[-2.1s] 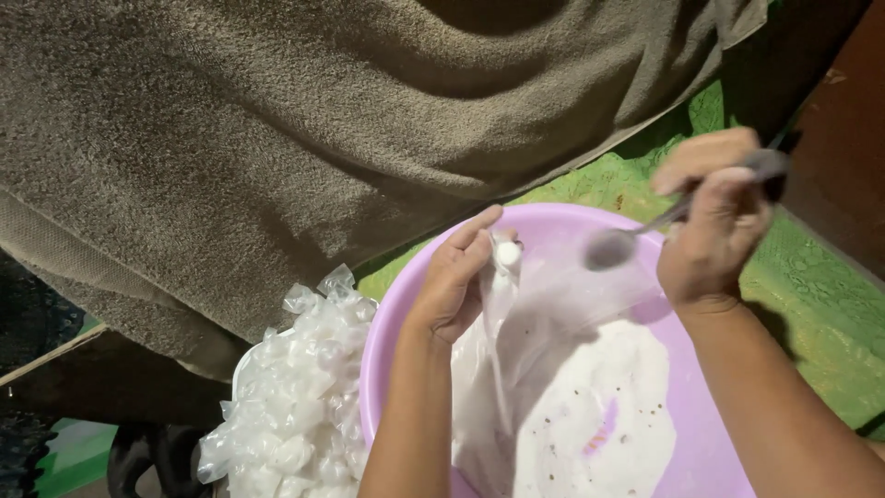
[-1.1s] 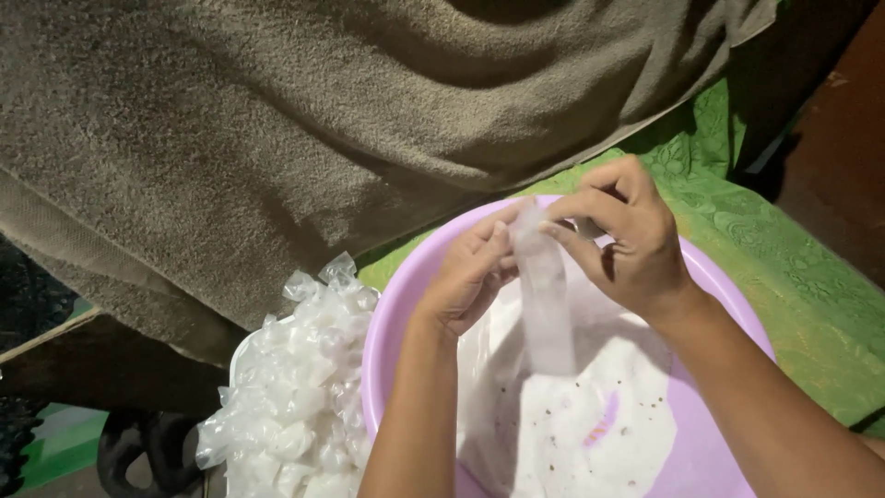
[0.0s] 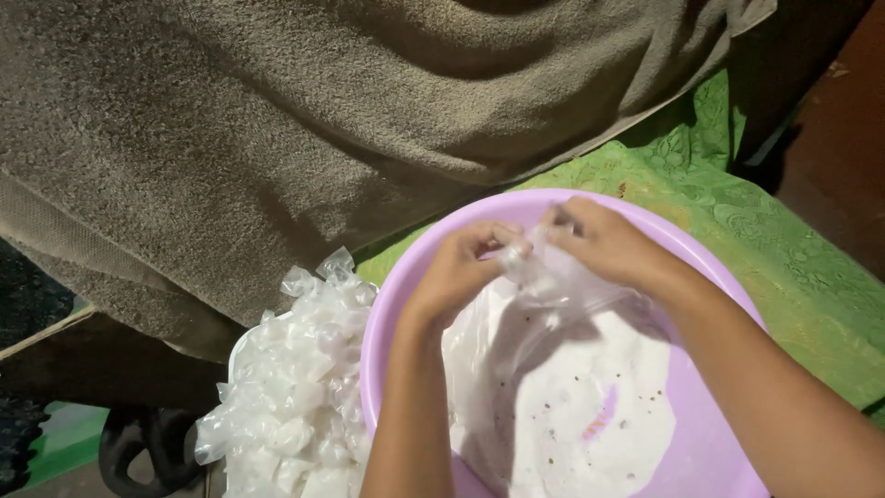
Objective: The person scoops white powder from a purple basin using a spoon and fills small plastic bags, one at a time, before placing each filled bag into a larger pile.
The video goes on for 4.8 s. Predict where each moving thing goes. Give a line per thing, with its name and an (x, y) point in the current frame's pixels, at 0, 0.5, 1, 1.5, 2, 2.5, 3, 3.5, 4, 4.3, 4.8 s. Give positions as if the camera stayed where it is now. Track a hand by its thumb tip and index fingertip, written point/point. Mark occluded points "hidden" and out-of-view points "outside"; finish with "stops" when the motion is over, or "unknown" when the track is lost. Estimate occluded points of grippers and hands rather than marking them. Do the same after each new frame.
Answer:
metal spoon: (570, 228) (544, 247) (572, 227) (583, 208) (632, 178) (649, 177) (604, 203) (571, 297) (526, 381) (532, 325) (630, 176)
small clear plastic bag: (528, 263) (513, 219) (538, 235) (265, 350) hidden hidden hidden hidden hidden hidden hidden
small clear plastic bag: hidden hidden hidden hidden hidden (545, 280) (532, 232) (415, 240) (444, 263) (440, 258) (460, 281)
left hand: (517, 265)/(523, 247) (515, 222)/(516, 211) (543, 225)/(544, 241) (284, 347)/(271, 365) (480, 291)/(475, 288) (550, 262)/(541, 257) (524, 240)/(519, 230) (385, 198)/(393, 203) (437, 217)/(445, 223) (444, 222)/(456, 233) (472, 238)/(458, 266)
right hand: (547, 231)/(550, 228) (516, 250)/(522, 235) (545, 227)/(547, 217) (551, 208)/(549, 198) (589, 175)/(593, 160) (605, 165)/(604, 153) (550, 204)/(561, 178) (529, 245)/(535, 273) (502, 362)/(531, 380) (513, 270)/(533, 309) (689, 119)/(650, 156)

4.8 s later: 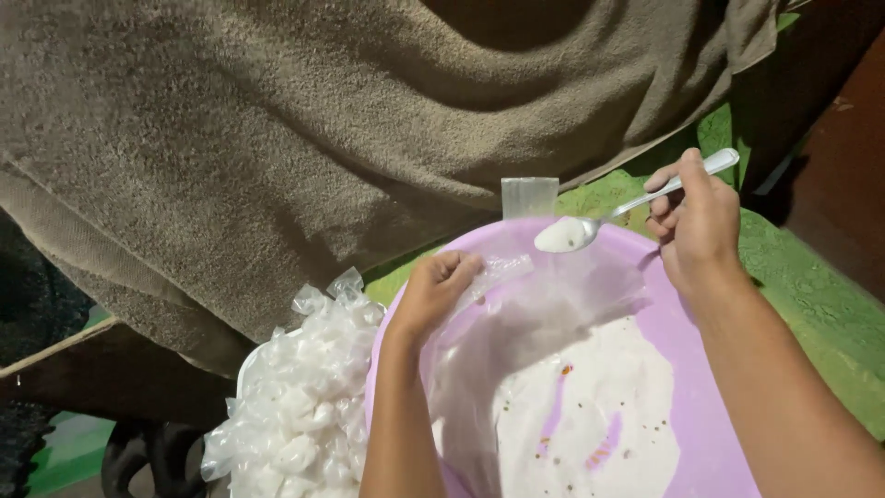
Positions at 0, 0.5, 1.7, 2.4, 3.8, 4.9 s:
metal spoon: (633, 203) (614, 217) (633, 224) (574, 252) (574, 246) (603, 221)
small clear plastic bag: (467, 302) (479, 307) (558, 259) (519, 278) (293, 298) hidden
left hand: (479, 260)/(465, 286) (489, 264)/(497, 287) (554, 307)/(547, 289) (520, 275)/(518, 260) (306, 297)/(293, 287) (526, 278)/(503, 281)
right hand: (690, 150)/(653, 185) (659, 163)/(622, 200) (608, 206)/(601, 182) (550, 257)/(554, 238) (547, 245)/(546, 237) (573, 220)/(573, 210)

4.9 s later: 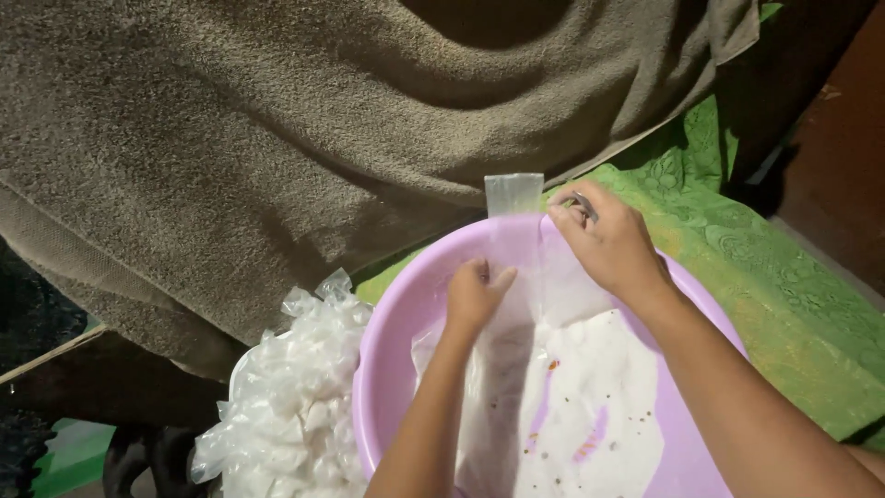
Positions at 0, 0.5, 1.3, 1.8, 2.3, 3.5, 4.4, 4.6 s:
metal spoon: (586, 214) (580, 214) (571, 260) (548, 276) (517, 363) (599, 205) (625, 203) (561, 255)
small clear plastic bag: (514, 246) (455, 220) (459, 288) (433, 308) (417, 314) (461, 306) (449, 295) (439, 294)
left hand: (515, 273)/(493, 276) (464, 229)/(453, 211) (465, 256)/(470, 258) (429, 255)/(429, 247) (443, 261)/(446, 251) (471, 262)/(473, 275) (454, 244)/(477, 254) (440, 237)/(457, 247)
right hand: (556, 214)/(556, 205) (552, 219)/(549, 210) (535, 218)/(530, 238) (547, 249)/(555, 275) (502, 337)/(527, 359) (646, 156)/(618, 181) (665, 155)/(632, 182) (550, 210)/(575, 246)

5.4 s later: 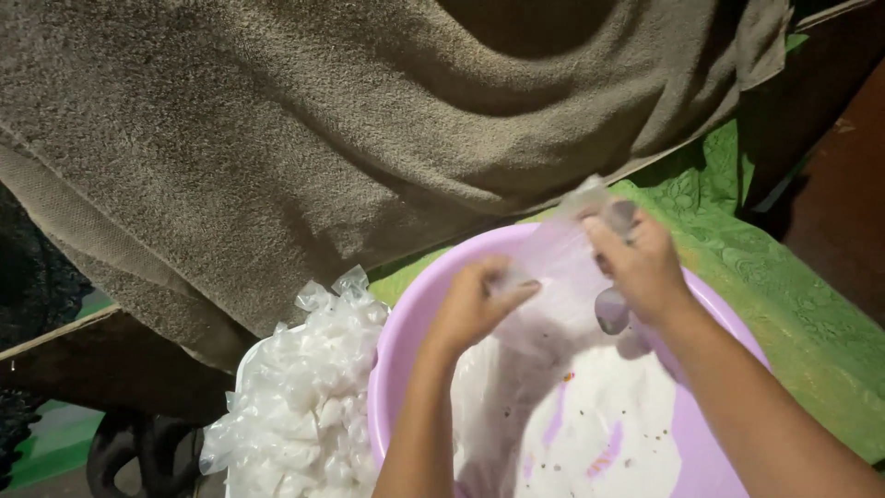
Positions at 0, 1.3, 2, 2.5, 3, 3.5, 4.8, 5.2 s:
metal spoon: (617, 266) (567, 278) (587, 257) (661, 246) (663, 246) (637, 256) (539, 427) (558, 323)
small clear plastic bag: (546, 249) (535, 257) (358, 277) (274, 355) hidden hidden hidden hidden
small clear plastic bag: hidden hidden hidden hidden (548, 304) (509, 277) (469, 305) (477, 309)
left hand: (544, 297)/(522, 271) (536, 275)/(533, 258) (364, 269)/(358, 262) (292, 342)/(261, 322) (538, 288)/(541, 283) (502, 244)/(496, 240) (485, 263)/(482, 283) (483, 265)/(480, 297)
right hand: (579, 225)/(586, 240) (542, 278)/(542, 270) (559, 255)/(552, 237) (635, 196)/(629, 204) (644, 202)/(633, 189) (610, 213)/(601, 211) (525, 401)/(563, 401) (565, 271)/(566, 297)

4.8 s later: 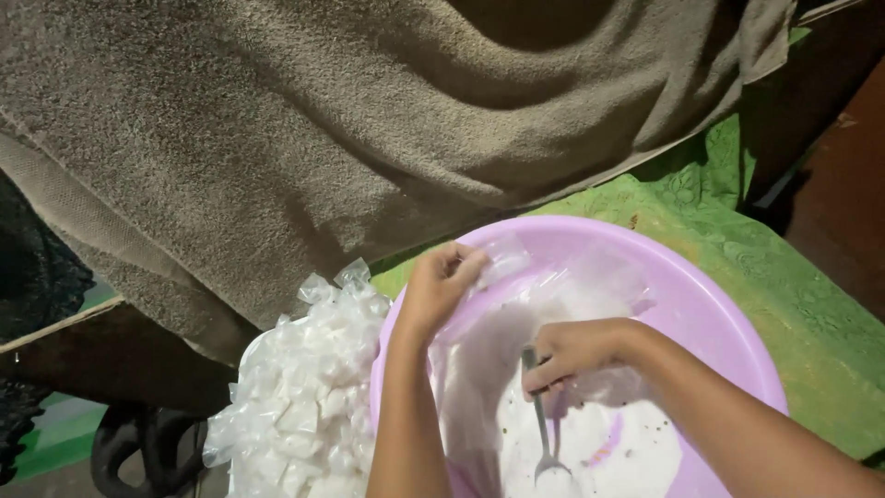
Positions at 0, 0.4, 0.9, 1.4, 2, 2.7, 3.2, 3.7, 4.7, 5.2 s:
metal spoon: (541, 419) (560, 315) (626, 218) (620, 219) (572, 244) (568, 246) (637, 247) (579, 253) (563, 263) (585, 248)
small clear plastic bag: (470, 297) (478, 302) (481, 301) (496, 309) (517, 302) (518, 274) (540, 242) (529, 258) (516, 245) (542, 249)
left hand: (485, 256)/(483, 276) (484, 258)/(481, 290) (481, 256)/(492, 281) (498, 262)/(497, 298) (513, 266)/(516, 290) (507, 245)/(516, 258) (513, 268)/(498, 261) (524, 254)/(528, 250) (516, 256)/(514, 243) (549, 263)/(540, 257)
right hand: (526, 394)/(564, 393) (566, 263)/(567, 290) (676, 174)/(650, 193) (668, 173)/(640, 195) (581, 216)/(587, 247) (521, 277)/(544, 231) (612, 211)/(611, 220) (570, 269)/(548, 270) (526, 283)/(531, 263) (559, 258)/(562, 251)

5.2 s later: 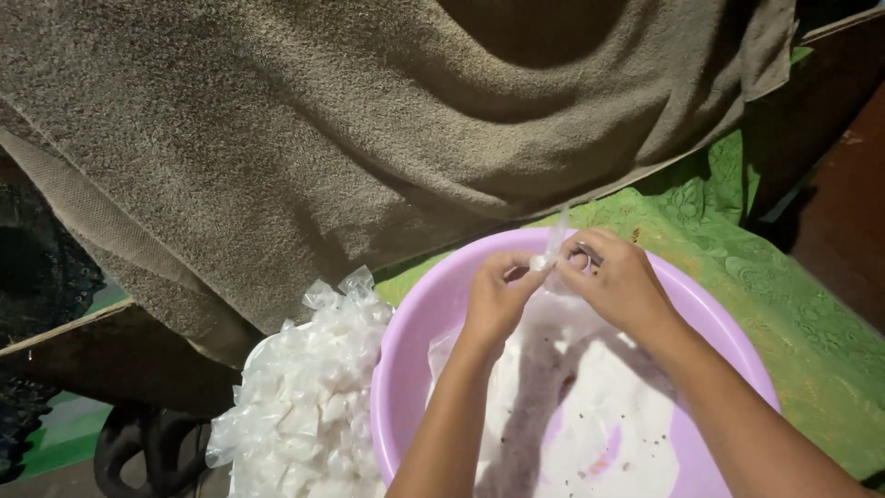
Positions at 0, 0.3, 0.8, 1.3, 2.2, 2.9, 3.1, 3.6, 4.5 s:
metal spoon: (588, 257) (593, 250) (593, 260) (624, 232) (660, 246) (627, 274) (607, 278) (600, 313) (594, 266)
small clear plastic bag: (545, 257) (549, 273) (541, 267) (263, 413) hidden hidden hidden hidden hidden
small clear plastic bag: hidden hidden hidden hidden (500, 307) (537, 292) (535, 294) (489, 298) (476, 303)
left hand: (551, 271)/(543, 265) (542, 256)/(547, 270) (538, 254)/(539, 265) (271, 390)/(252, 392) (511, 247)/(507, 252) (529, 282)/(523, 278) (533, 272)/(536, 276) (501, 266)/(498, 265) (484, 256)/(494, 275)
right hand: (562, 266)/(565, 260) (564, 257)/(564, 250) (555, 258)/(553, 252) (595, 226)/(588, 214) (644, 199)/(634, 188) (574, 241)/(576, 240) (559, 252)/(558, 249) (576, 274)/(598, 299) (617, 213)/(606, 238)

